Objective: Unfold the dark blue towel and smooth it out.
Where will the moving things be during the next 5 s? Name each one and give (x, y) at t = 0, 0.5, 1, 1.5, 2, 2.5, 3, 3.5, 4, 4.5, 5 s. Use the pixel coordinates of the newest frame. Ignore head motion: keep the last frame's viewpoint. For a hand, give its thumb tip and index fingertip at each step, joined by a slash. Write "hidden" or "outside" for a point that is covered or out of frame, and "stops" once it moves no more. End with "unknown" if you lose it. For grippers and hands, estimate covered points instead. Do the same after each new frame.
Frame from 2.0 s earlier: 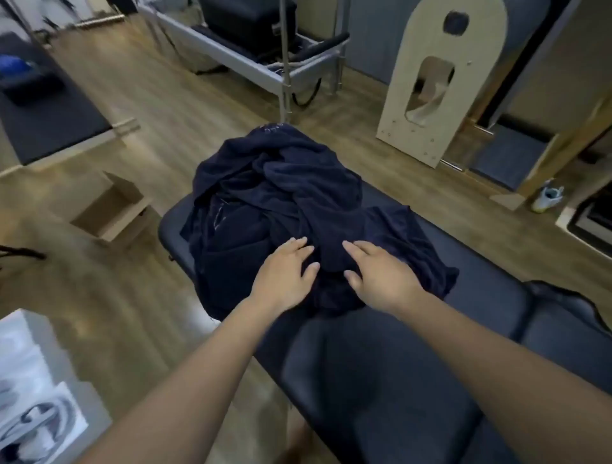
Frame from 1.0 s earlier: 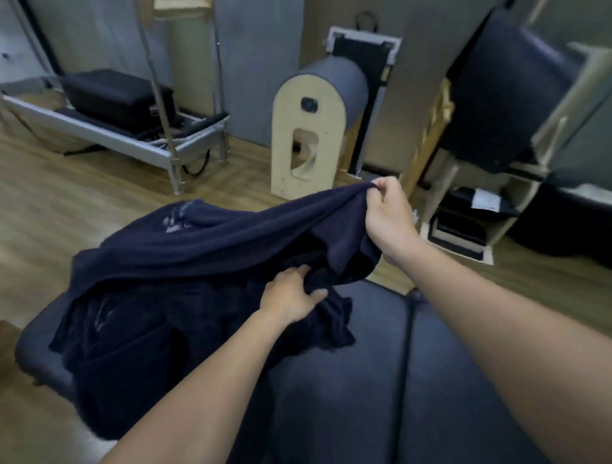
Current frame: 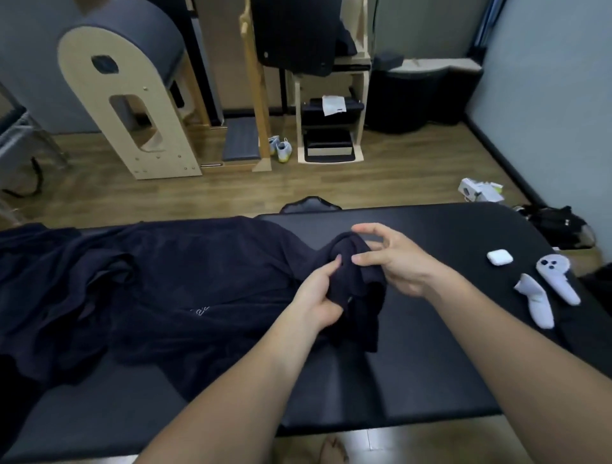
dark blue towel with white logo: (234, 292) (201, 287) (201, 291) (213, 288) (195, 287) (130, 305) (208, 304) (216, 298) (200, 301) (218, 263) (192, 312)
left hand: (347, 259)/(358, 267) (311, 289)/(315, 289) (275, 311)/(265, 302) (265, 258)/(267, 258) (258, 246)/(253, 251) (208, 277)/(214, 287) (158, 256)/(163, 257) (202, 197)/(207, 196) (208, 272)/(217, 270) (276, 231)/(279, 220) (268, 293)/(285, 317)
right hand: (353, 263)/(349, 235) (329, 278)/(316, 280) (285, 326)/(284, 322) (451, 284)/(451, 275) (366, 218)/(369, 213) (218, 287)/(211, 276) (332, 263)/(312, 257) (315, 185)/(313, 196) (233, 296)/(240, 305) (383, 195)/(368, 222) (259, 293)/(266, 301)

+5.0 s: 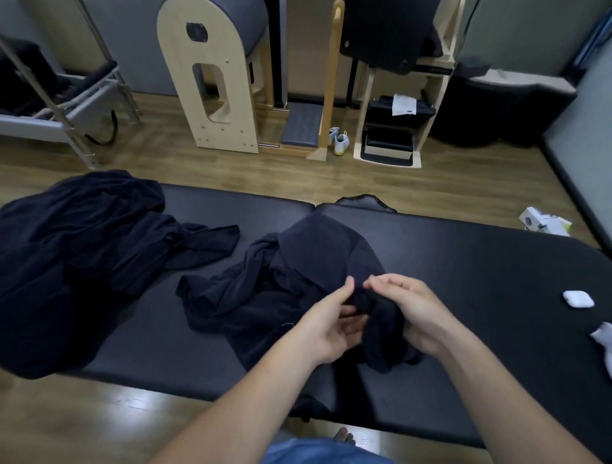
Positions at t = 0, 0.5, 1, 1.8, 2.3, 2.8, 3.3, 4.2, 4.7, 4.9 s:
dark blue towel with white logo: (296, 282) (328, 282) (326, 302) (341, 286) (315, 282) (323, 286) (333, 300) (315, 297) (350, 306) (348, 296)
left hand: (361, 281)/(370, 308) (333, 292)/(344, 284) (311, 313)/(320, 313) (342, 248)/(347, 251) (331, 306)/(330, 301) (317, 294)/(326, 275) (342, 246)/(341, 256) (370, 259)/(376, 265) (392, 245)/(399, 237) (412, 196)/(423, 193)
right hand: (364, 279)/(362, 288) (389, 348)/(390, 344) (368, 426)/(398, 416) (470, 261)/(471, 247) (379, 280)/(385, 289) (393, 274)/(383, 267) (389, 251)/(383, 250) (383, 252)/(369, 243) (410, 239)/(415, 234) (411, 250)/(416, 252)

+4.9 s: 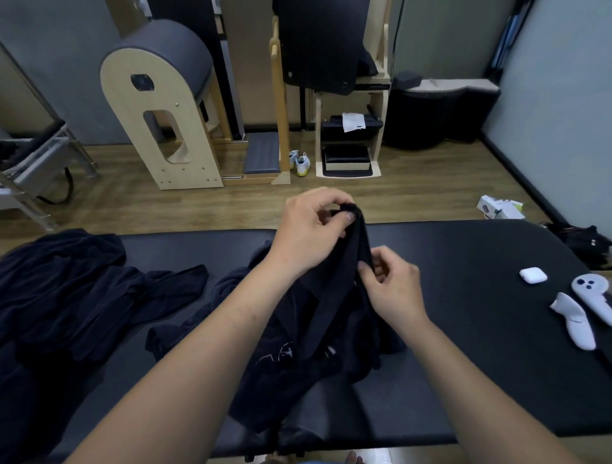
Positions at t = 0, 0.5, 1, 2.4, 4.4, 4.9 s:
dark blue towel with white logo: (306, 320) (289, 275) (257, 238) (358, 186) (337, 247) (300, 307)
left hand: (345, 215)/(352, 212) (215, 75)/(220, 69) outside (302, 136)/(314, 93) (191, 204)/(205, 191) (253, 251)/(251, 240)
right hand: (360, 263)/(363, 265) (418, 248)/(414, 247) (466, 273)/(468, 269) outside (457, 22)/(452, 26) (271, 277)/(259, 277)

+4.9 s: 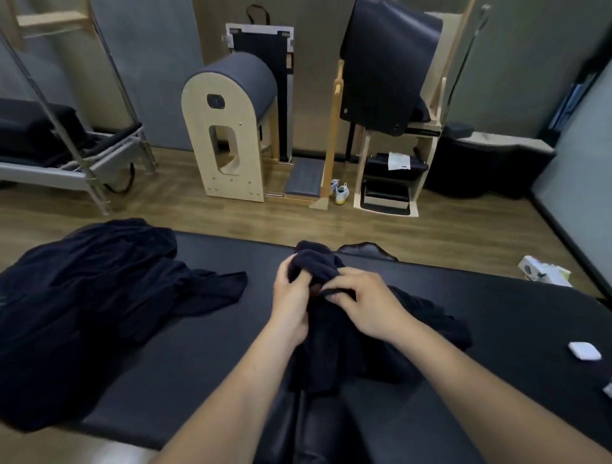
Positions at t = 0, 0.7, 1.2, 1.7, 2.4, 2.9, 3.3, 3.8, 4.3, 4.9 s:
dark blue towel with white logo: (349, 330) (369, 318) (356, 326) (352, 330) (349, 328) (351, 330) (350, 327) (351, 326) (355, 332) (382, 308)
left hand: (312, 267)/(311, 257) (327, 255)/(328, 231) (362, 303)/(376, 309) (369, 317)/(372, 325) (361, 322)/(364, 332) (319, 270)/(329, 278) (343, 281)/(349, 276) (345, 272)/(352, 265) (350, 291)/(353, 280) (374, 254)/(371, 247)
right hand: (328, 296)/(316, 293) (386, 274)/(378, 272) (360, 309)/(353, 310) (347, 321)/(338, 316) (350, 323)/(348, 314) (370, 300)/(364, 290) (355, 285)/(354, 273) (356, 273)/(360, 265) (354, 273)/(344, 269) (398, 200)/(396, 196)

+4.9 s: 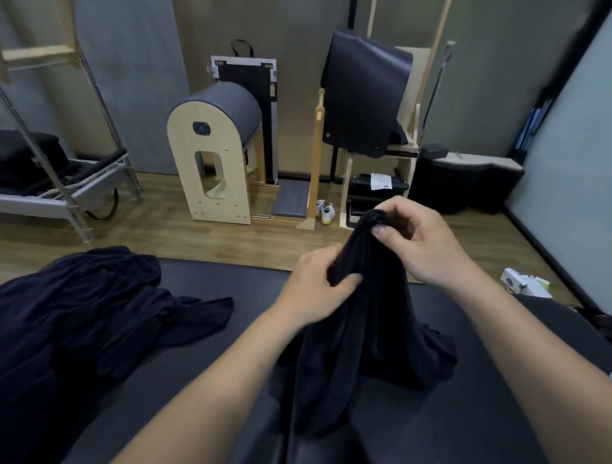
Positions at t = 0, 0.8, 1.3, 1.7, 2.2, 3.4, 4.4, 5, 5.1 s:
dark blue towel with white logo: (363, 330) (365, 314) (368, 332) (364, 324) (360, 327) (422, 105) outside outside outside
left hand: (354, 277)/(351, 270) (251, 302)/(257, 292) (365, 304)/(368, 282) (313, 383)/(309, 375) (288, 335)/(275, 321) outside outside outside outside
right hand: (372, 226)/(370, 222) (447, 219)/(443, 210) (386, 255)/(378, 250) (440, 227)/(432, 214) (435, 241)/(433, 233) outside outside outside outside

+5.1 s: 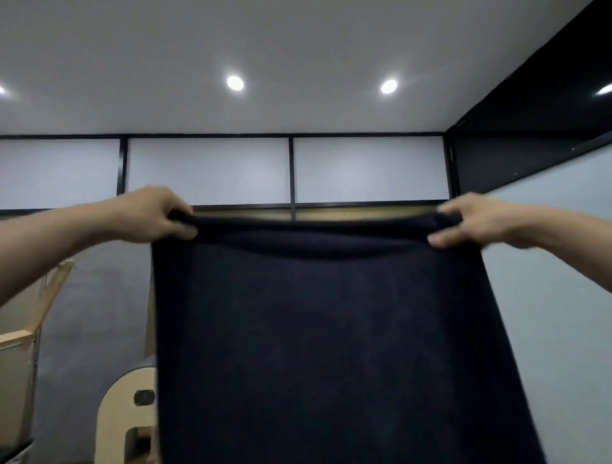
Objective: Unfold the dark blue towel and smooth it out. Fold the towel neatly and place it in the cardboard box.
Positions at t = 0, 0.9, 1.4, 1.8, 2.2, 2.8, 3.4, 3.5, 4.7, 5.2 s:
dark blue towel with white logo: (335, 340) (313, 299) (308, 374) (320, 343) outside outside outside outside outside outside
left hand: (195, 231)/(192, 232) (174, 185)/(188, 187) (220, 289)/(219, 283) (220, 251)/(217, 245) (189, 457)/(190, 438) unknown
right hand: (424, 248)/(428, 235) (430, 199)/(423, 197) (394, 293)/(402, 290) (403, 247)/(403, 236) (479, 432)/(483, 421) unknown

